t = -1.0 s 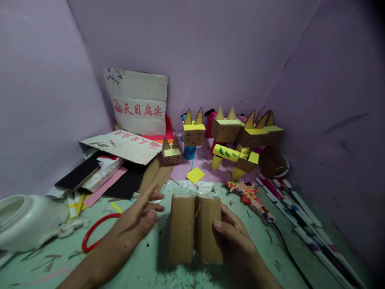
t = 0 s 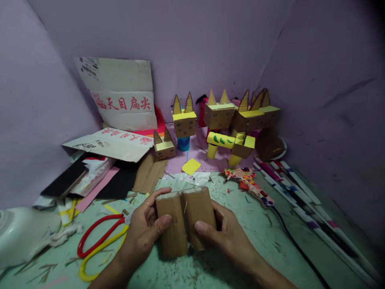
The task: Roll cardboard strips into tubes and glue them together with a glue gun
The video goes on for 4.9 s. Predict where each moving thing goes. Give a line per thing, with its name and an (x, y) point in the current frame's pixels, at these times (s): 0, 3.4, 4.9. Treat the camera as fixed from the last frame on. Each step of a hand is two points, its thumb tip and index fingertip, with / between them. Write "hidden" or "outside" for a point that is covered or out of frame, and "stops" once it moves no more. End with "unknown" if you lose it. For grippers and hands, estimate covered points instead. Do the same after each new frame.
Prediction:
scissors with red and yellow handles: (112, 231) (137, 234) (115, 236)
rolled brown cardboard tube: (171, 226) (185, 183) (175, 193)
rolled brown cardboard tube: (200, 218) (204, 203) (194, 205)
left hand: (171, 212)/(169, 190) (124, 262)/(139, 227) (99, 265)/(121, 223)
right hand: (196, 225)/(189, 206) (208, 197)/(202, 198) (172, 282)/(169, 277)

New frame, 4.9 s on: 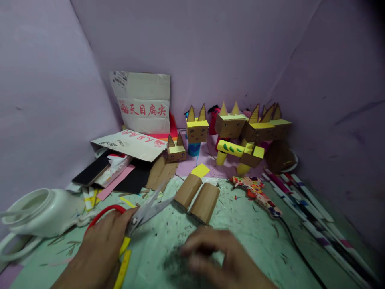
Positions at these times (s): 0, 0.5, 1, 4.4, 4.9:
scissors with red and yellow handles: (131, 223) (147, 236) (129, 231) hidden hidden
rolled brown cardboard tube: (187, 191) (187, 191) (187, 191) (196, 179) (200, 190)
rolled brown cardboard tube: (205, 202) (205, 202) (204, 203) (222, 199) (221, 212)
left hand: (118, 245)/(136, 213) (123, 243)/(141, 219) (129, 241)/(141, 224) unknown
right hand: (184, 260)/(181, 259) (183, 225)/(190, 239) (206, 195)/(217, 192) (228, 200)/(220, 186) (229, 196)/(226, 177)

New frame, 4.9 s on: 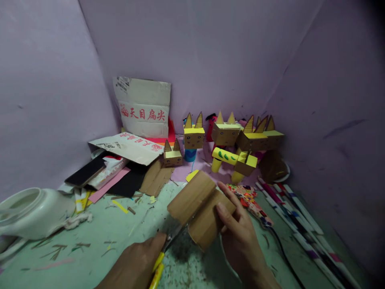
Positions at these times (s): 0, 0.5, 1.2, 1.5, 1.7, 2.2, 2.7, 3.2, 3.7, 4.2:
scissors with red and yellow handles: hidden (160, 253) (161, 254) (161, 255) (160, 256) (160, 259) (161, 258) (162, 258) (153, 240) (148, 205)
rolled brown cardboard tube: (191, 197) (184, 202) (184, 203) (183, 206) (181, 206) (180, 207) (179, 208) (178, 208) (213, 182) (193, 196)
rolled brown cardboard tube: (211, 219) (207, 225) (208, 225) (208, 228) (207, 229) (207, 229) (206, 230) (206, 231) (228, 210) (187, 223)
right hand: (219, 204)/(218, 185) (213, 209)/(209, 192) (216, 210)/(212, 192) (215, 212)/(210, 194) (215, 213)/(209, 194) (214, 213)/(208, 195) (213, 215)/(208, 196) (212, 217)/(208, 197) (237, 199)/(236, 186) (200, 229)/(196, 202)

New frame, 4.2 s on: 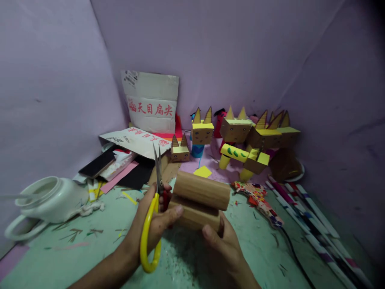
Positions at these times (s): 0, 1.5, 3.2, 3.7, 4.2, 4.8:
scissors with red and yellow handles: (158, 197) (182, 234) (185, 235) (171, 229) (180, 245) (192, 229)
rolled brown cardboard tube: (202, 190) (208, 181) (202, 186) (197, 207) stops
rolled brown cardboard tube: (196, 216) (234, 209) (228, 207) (234, 203) (224, 211) (224, 215)
left hand: (181, 204)/(171, 189) (180, 256)/(191, 233) (172, 265)/(183, 247) (177, 241)/(174, 244) (194, 256)/(190, 259) (206, 230)/(197, 250)
right hand: (210, 223)/(204, 196) (235, 205)/(229, 183) (229, 202)/(226, 184) (232, 200)/(232, 183) (226, 206)/(222, 186) (228, 208)/(221, 192)

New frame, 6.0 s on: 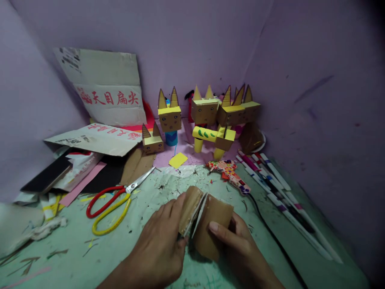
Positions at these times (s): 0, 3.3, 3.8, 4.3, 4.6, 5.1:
rolled brown cardboard tube: (190, 210) (195, 270) (203, 261) (204, 261) (194, 263) (196, 253)
rolled brown cardboard tube: (212, 226) (222, 202) stops
left hand: (182, 242)/(186, 198) (169, 280)/(186, 266) (158, 244)/(163, 233) (189, 266)/(187, 224) (195, 273)/(188, 216) (187, 250)/(181, 210)

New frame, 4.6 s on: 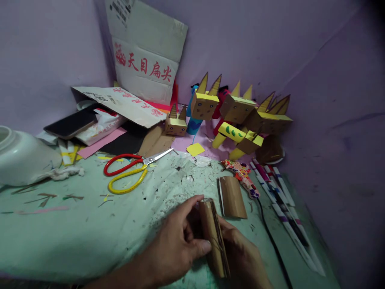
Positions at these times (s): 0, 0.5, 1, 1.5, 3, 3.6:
rolled brown cardboard tube: (213, 238) (213, 230) (216, 224) (216, 226) (203, 230) (182, 161)
rolled brown cardboard tube: (232, 197) (232, 197) (232, 197) (232, 197) (232, 197) (232, 210)
left hand: (208, 246)/(201, 199) (203, 226)/(196, 192) (204, 231)/(209, 246) (200, 229)/(213, 230) (177, 238)/(192, 209) (197, 199)/(204, 179)
right hand: (217, 227)/(202, 211) (216, 214)/(205, 203) (222, 210)/(211, 202) (218, 212)/(207, 199) (234, 257)/(241, 219) (240, 209)/(232, 185)

